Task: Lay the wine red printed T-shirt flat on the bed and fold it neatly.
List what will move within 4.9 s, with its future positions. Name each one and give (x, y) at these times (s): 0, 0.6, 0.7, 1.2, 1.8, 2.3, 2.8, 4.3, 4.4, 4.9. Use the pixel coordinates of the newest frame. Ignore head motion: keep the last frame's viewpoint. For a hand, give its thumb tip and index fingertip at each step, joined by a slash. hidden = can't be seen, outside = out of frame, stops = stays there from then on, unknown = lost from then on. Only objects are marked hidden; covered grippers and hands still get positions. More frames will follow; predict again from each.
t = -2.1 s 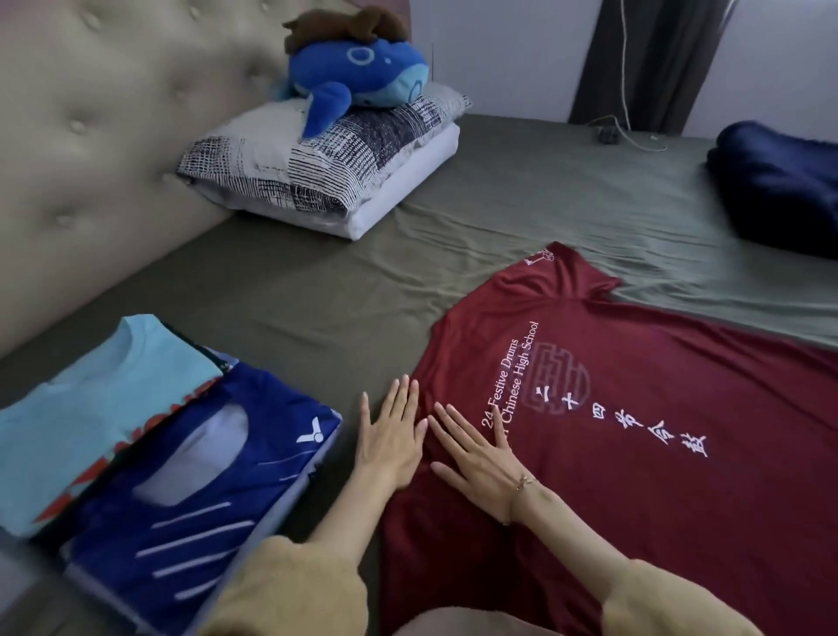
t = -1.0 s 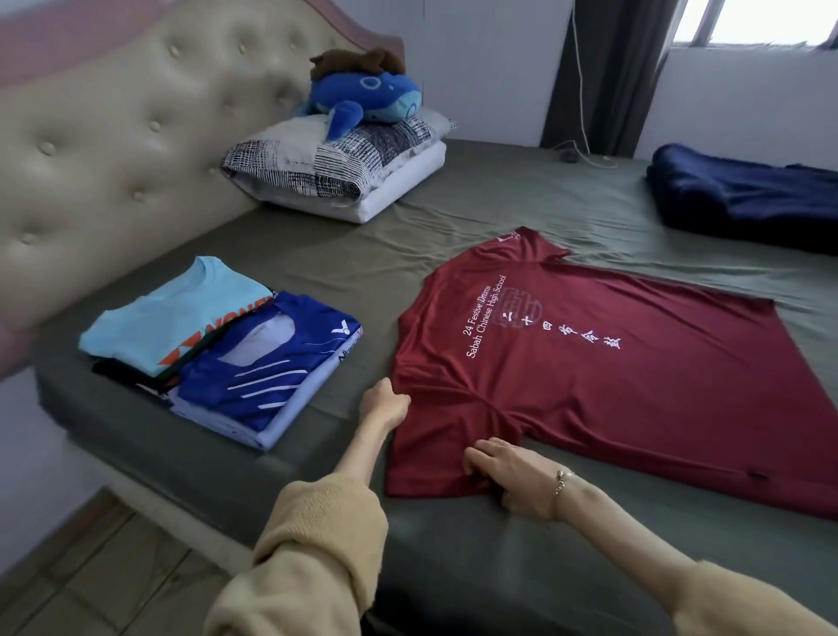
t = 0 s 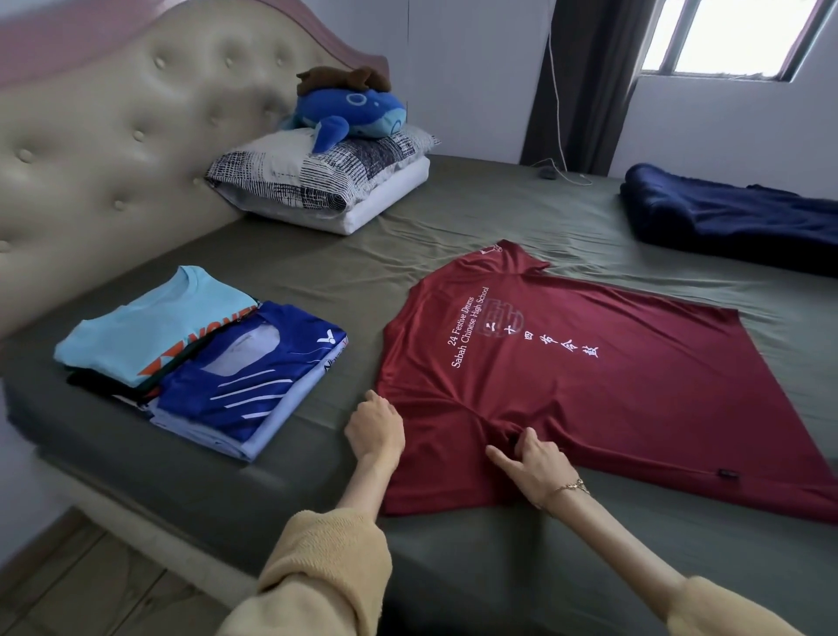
wine red printed T-shirt: (585, 367) (582, 367) (581, 367) (571, 365) (565, 366) (567, 367) (567, 368) (552, 375) stops
left hand: (381, 396)/(372, 405) (387, 352)/(366, 361) (383, 350)/(369, 359) (453, 371)/(448, 356) (613, 482)/(616, 459) (573, 464)/(592, 453) (561, 465)/(583, 456) (566, 312)/(552, 295) (559, 309)/(551, 289) (520, 266)/(516, 264)
right hand: (489, 447)/(517, 448) (479, 435)/(495, 427) (482, 448)/(494, 433) (568, 442)/(571, 427) (734, 506)/(715, 468) (825, 549)/(796, 507) (837, 567)/(816, 520) (631, 329)/(640, 321) (624, 323)/(639, 307) (653, 300)/(672, 294)

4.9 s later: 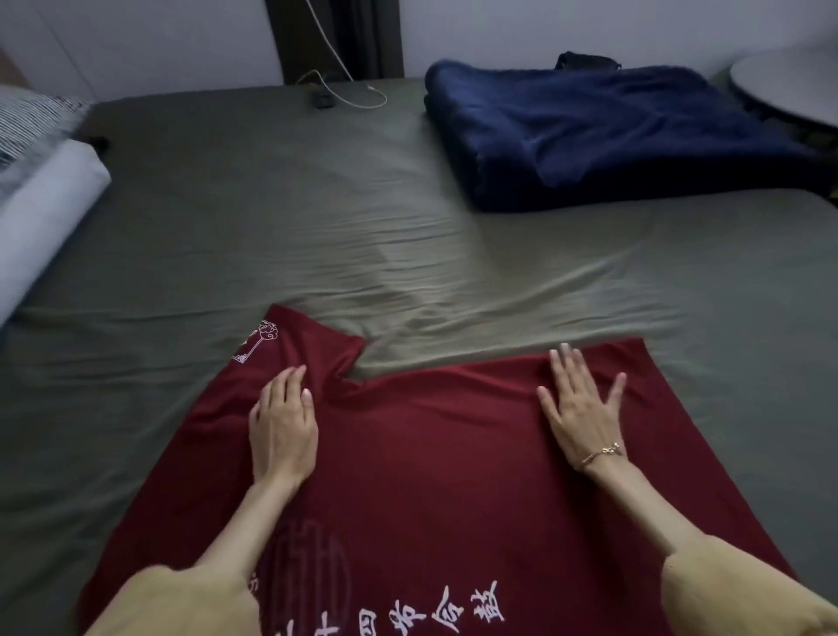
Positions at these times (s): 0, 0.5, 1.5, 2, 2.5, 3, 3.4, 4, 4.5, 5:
wine red printed T-shirt: (426, 525) (426, 525) (426, 525) (426, 525) (426, 525) (434, 559) (440, 599) outside (437, 595) outside
left hand: (309, 388)/(305, 369) (308, 352)/(296, 317) (256, 595)/(240, 511) outside outside outside outside outside outside outside/(459, 630)
right hand: (537, 383)/(555, 346) (305, 363)/(298, 332) (434, 581)/(440, 482) outside outside outside outside outside outside/(806, 627) outside/(683, 616)

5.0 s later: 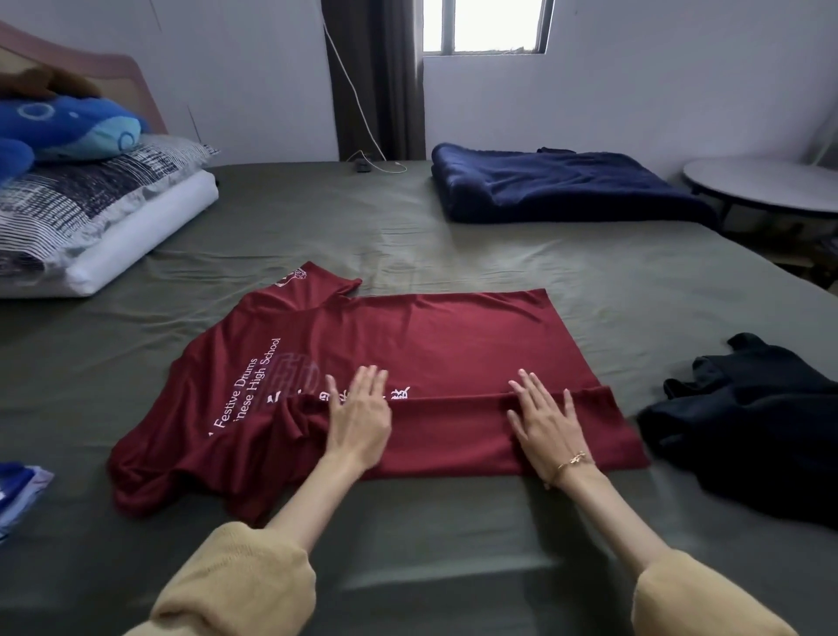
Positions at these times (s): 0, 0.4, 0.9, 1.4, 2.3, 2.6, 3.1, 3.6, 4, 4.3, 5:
wine red printed T-shirt: (386, 387) (385, 384) (389, 389) (375, 389) (358, 379) (349, 387) (357, 391) (363, 387) (377, 384) (369, 386) (364, 388)
left hand: (380, 392)/(381, 363) (437, 425)/(431, 385) (274, 428)/(294, 395) (112, 509)/(167, 462) (124, 441)/(130, 449) (122, 440)/(128, 443) (144, 427)/(134, 444) (180, 395)/(161, 401) (214, 387)/(206, 391) (204, 384)/(196, 390) (231, 487)/(247, 411)
right hand: (514, 403)/(514, 374) (532, 424)/(552, 386) (378, 462)/(355, 427) (268, 460)/(262, 443) (281, 347)/(295, 335) (228, 371)/(241, 371) (300, 439)/(280, 414) (306, 413)/(306, 408) (310, 393)/(328, 393) (303, 395)/(320, 380) (397, 478)/(382, 403)

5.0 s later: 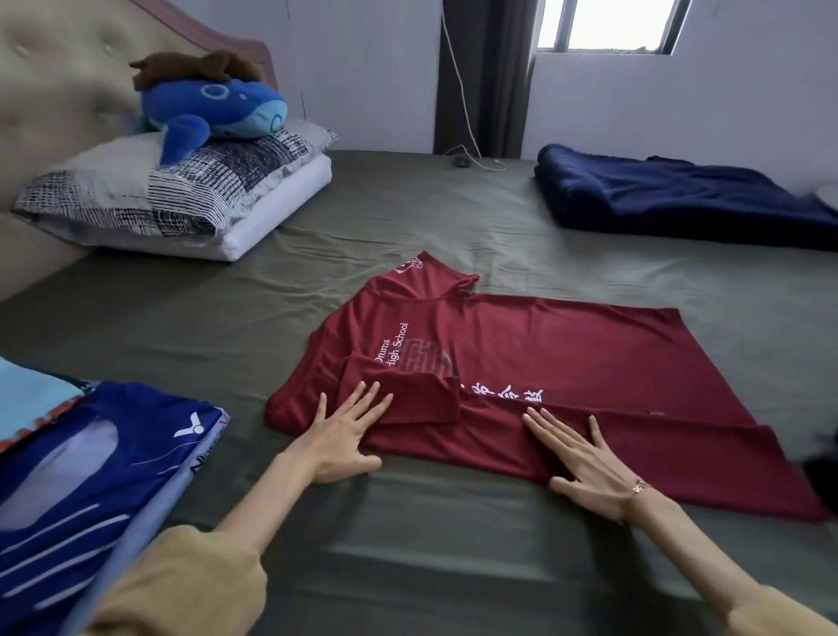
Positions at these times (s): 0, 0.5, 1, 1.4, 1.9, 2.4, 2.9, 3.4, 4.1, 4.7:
wine red printed T-shirt: (517, 387) (525, 391) (533, 425) (549, 501) (567, 584) (563, 582) (558, 572) (558, 572) (536, 550) (548, 584)
left hand: (383, 459)/(394, 390) (368, 428)/(397, 380) (345, 497)/(381, 424) (319, 583)/(364, 489) outside/(350, 546) (342, 611)/(346, 548) (425, 550)/(425, 510) (480, 439)/(480, 409) (460, 407)/(465, 380) (432, 471)/(448, 437)
right hand: (555, 483)/(531, 405) (687, 512)/(645, 419) (721, 557)/(683, 457) outside/(726, 539) outside/(773, 632) outside/(775, 635) outside/(804, 598) (698, 474)/(687, 433) (715, 434)/(701, 419) (824, 549)/(782, 518)

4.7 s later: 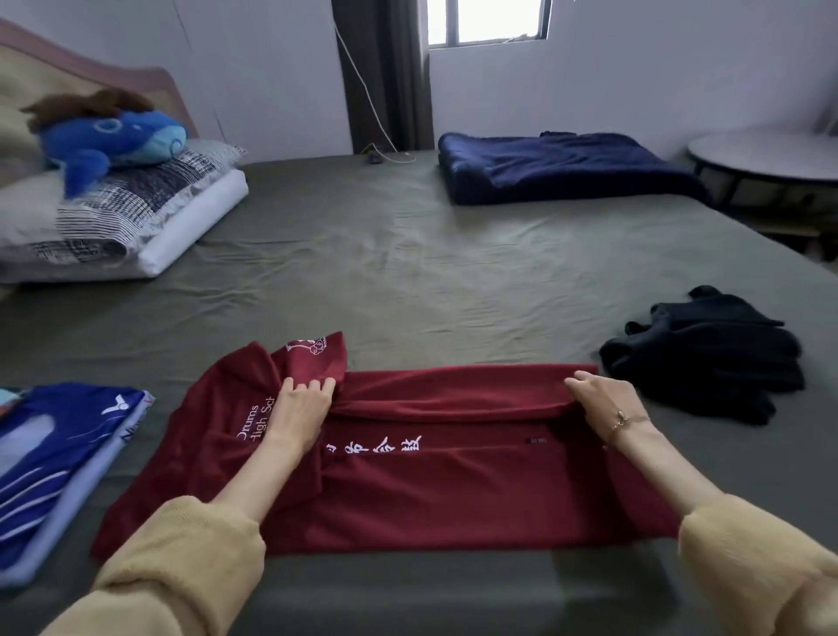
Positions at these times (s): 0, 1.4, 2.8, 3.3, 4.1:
left hand: (311, 401)/(326, 376) (374, 398)/(391, 360) (311, 378)/(324, 376) (213, 429)/(228, 424) (215, 398)/(235, 418)
right hand: (587, 398)/(567, 386) (512, 407)/(522, 374) (386, 387)/(395, 382) (308, 375)/(334, 377) (215, 497)/(218, 471)

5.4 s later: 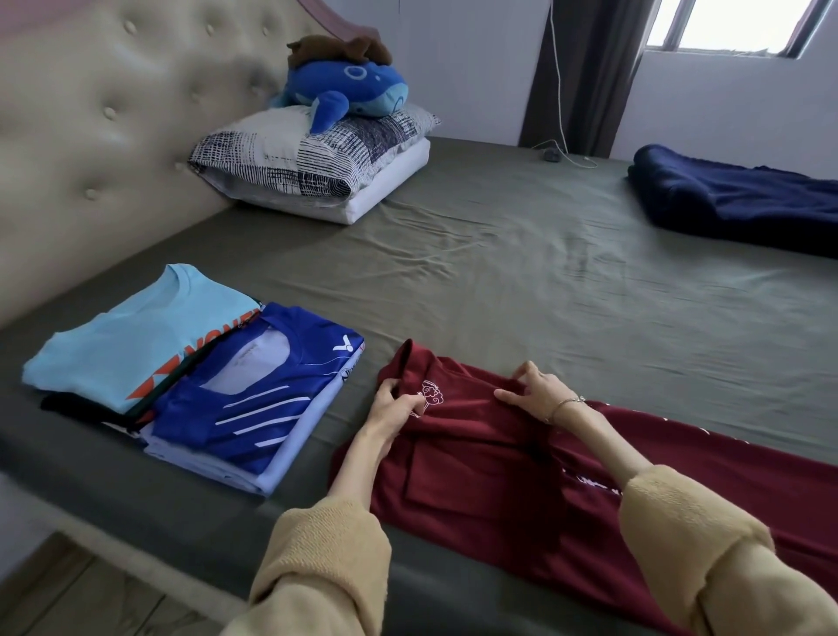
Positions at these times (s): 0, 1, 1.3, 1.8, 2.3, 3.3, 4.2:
wine red printed T-shirt: (576, 492) (602, 495) (566, 490) (570, 491) (535, 476) (503, 458) (482, 455)
left hand: (425, 405)/(419, 387) (620, 453)/(607, 410) (701, 500)/(688, 450) (659, 459)/(662, 451) (455, 417)/(467, 415) (410, 405)/(394, 395) (516, 457)/(509, 407)
right hand: (494, 390)/(517, 379) (836, 528)/outside outside outside (579, 419)/(594, 403) (445, 403)/(438, 386) (609, 453)/(619, 467)

